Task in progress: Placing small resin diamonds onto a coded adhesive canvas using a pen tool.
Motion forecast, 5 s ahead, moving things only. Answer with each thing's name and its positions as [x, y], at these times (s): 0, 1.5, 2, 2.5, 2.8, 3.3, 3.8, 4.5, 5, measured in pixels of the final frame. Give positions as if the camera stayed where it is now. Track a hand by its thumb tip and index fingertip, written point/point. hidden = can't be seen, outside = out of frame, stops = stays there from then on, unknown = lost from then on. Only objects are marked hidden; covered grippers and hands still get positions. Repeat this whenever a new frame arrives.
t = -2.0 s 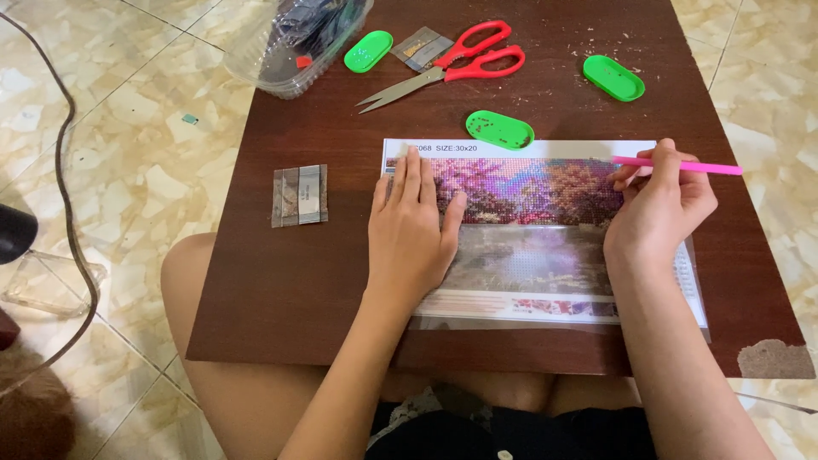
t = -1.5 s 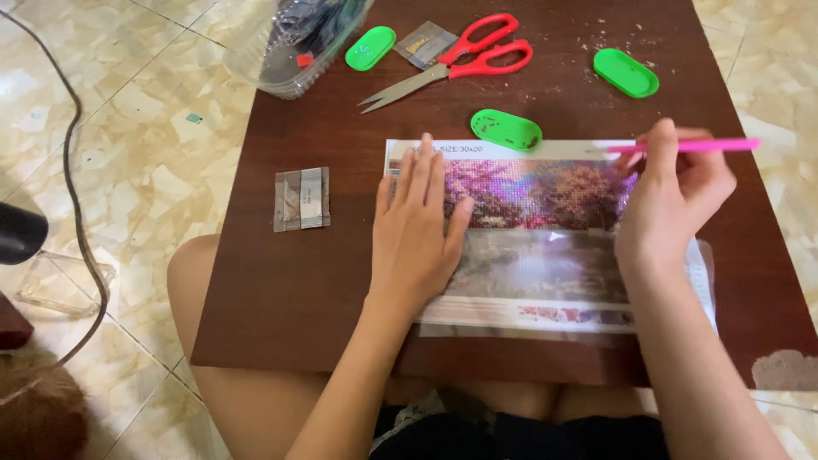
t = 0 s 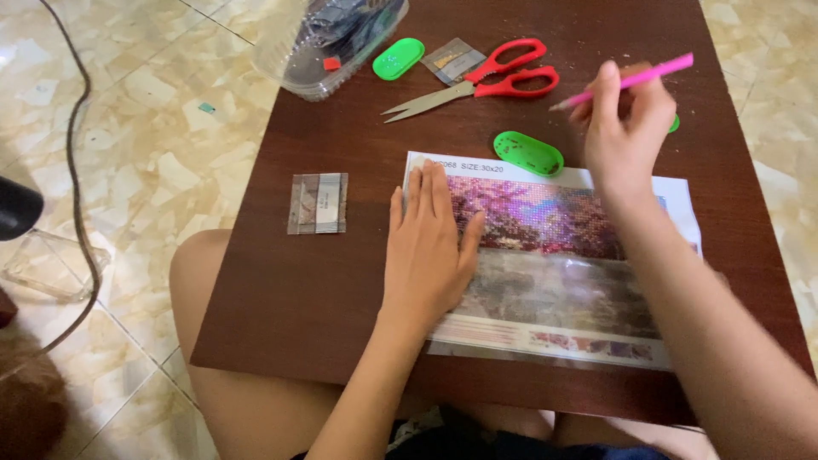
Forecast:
pink diamond painting pen: [622, 82] [608, 151] [647, 180] [652, 179] [655, 180] [651, 179] [651, 180] [599, 151] [557, 154]
green oval tray with dark diamonds: [528, 153] [528, 153] [528, 153] [528, 153] [528, 153] [528, 153] [528, 153] [528, 153] [509, 162]
left hand: [482, 215]/[439, 167] [471, 216]/[456, 190] [487, 219]/[465, 181] [502, 227]/[486, 180] [502, 225]/[460, 172] [499, 225]/[459, 183] [492, 224]/[448, 187] [478, 225]/[445, 186] [475, 224]/[444, 190]
right hand: [609, 62]/[586, 102] [588, 130]/[561, 153] [634, 156]/[607, 181] [638, 156]/[609, 182] [644, 156]/[614, 183] [639, 156]/[613, 182] [637, 157]/[614, 184] [564, 133]/[565, 148] [515, 190]/[532, 160]

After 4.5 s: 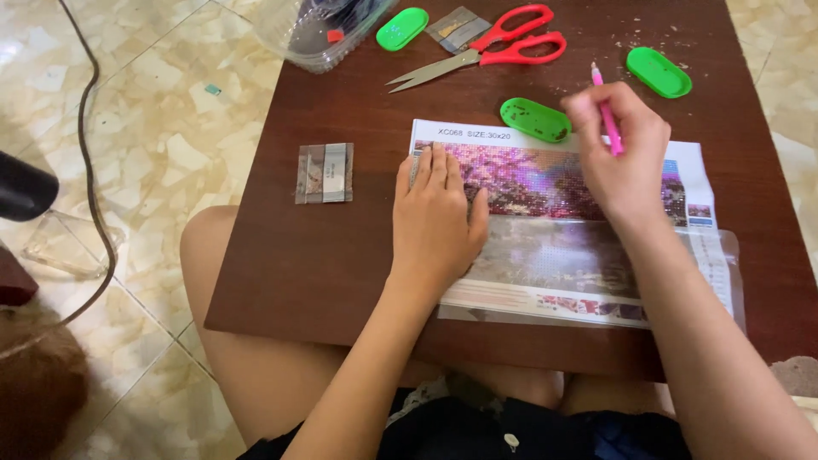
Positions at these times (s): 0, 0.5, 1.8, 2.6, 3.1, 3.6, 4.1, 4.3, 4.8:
pink diamond painting pen: [607, 112] [564, 118] [571, 127] [605, 138] [586, 177] [590, 176] [553, 175] [539, 172] [533, 175]
green oval tray with dark diamonds: [536, 120] [515, 129] [505, 150] stops
left hand: [484, 193]/[451, 155] [481, 192]/[450, 159] [478, 192]/[449, 158] [455, 184]/[450, 155] [470, 208]/[460, 175] [488, 223]/[440, 167] [489, 232]/[443, 174] stops
right hand: [571, 95]/[572, 112] [521, 156]/[538, 124] [547, 118]/[539, 146] [580, 121]/[560, 141] [563, 166]/[557, 175] [567, 163]/[560, 179] [535, 163]/[528, 172] [523, 160]/[518, 171] [514, 164]/[510, 178]

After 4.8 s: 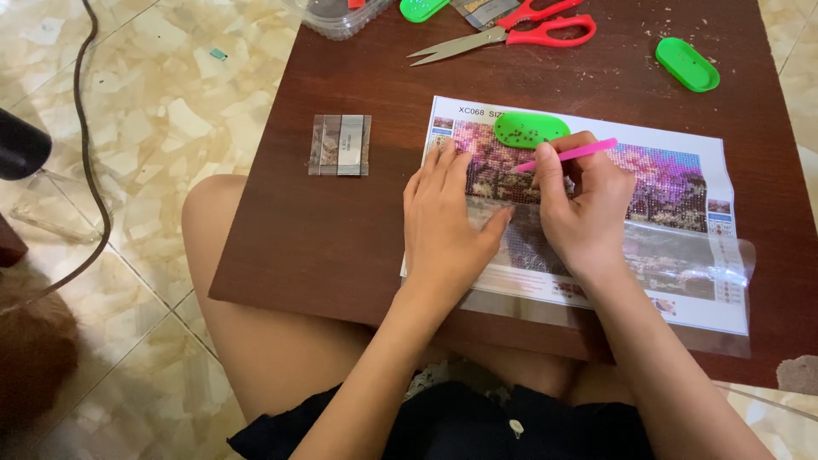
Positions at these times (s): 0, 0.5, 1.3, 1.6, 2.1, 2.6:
pink diamond painting pen: [564, 156] [563, 157] [559, 156] [625, 143] [567, 124] [582, 128]
left hand: [508, 215]/[469, 158] [508, 215]/[470, 158] [507, 215]/[468, 159] [510, 207]/[481, 162] [507, 208]/[493, 167] [507, 210]/[469, 162]
right hand: [546, 143]/[539, 158] [547, 145]/[538, 160] [538, 145]/[534, 159] [616, 120]/[598, 145] [552, 111]/[546, 122] [566, 115]/[557, 124]

